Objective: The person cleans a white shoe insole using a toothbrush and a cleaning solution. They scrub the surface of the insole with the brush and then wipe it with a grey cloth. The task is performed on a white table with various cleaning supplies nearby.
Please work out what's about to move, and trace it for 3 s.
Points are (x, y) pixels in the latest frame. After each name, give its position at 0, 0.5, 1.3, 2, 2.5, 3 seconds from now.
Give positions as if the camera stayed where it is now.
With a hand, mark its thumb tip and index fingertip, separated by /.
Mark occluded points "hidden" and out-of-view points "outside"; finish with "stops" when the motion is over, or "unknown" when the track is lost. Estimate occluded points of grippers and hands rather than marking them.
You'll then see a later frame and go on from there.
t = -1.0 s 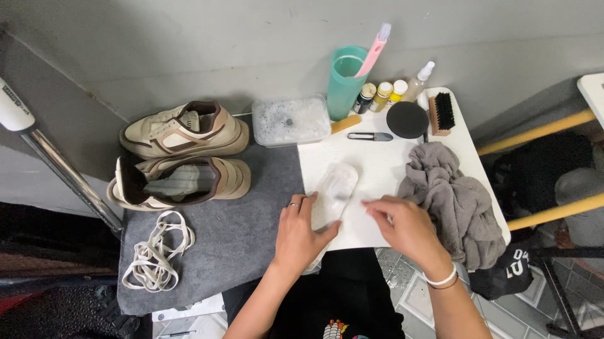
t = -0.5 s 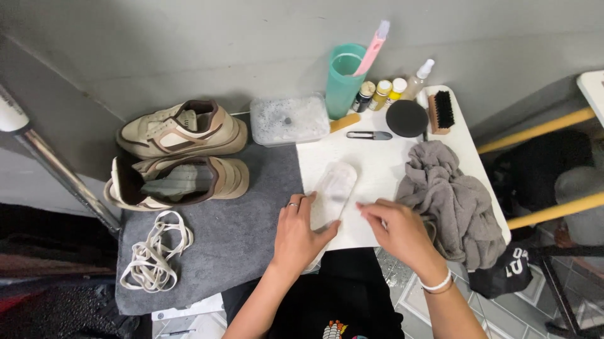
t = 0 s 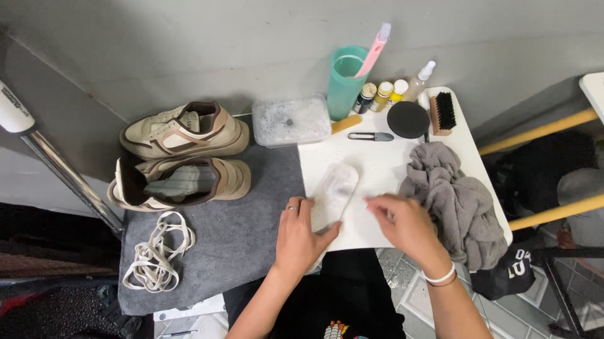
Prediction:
clear toothbrush: (361, 199) (356, 198) (348, 196) (355, 186) (358, 180) (360, 184)
right hand: (371, 214)/(360, 212) (363, 210)/(364, 216) (357, 207)/(355, 213) (364, 196)/(359, 205) (367, 192)/(364, 197) (368, 192)/(364, 199)

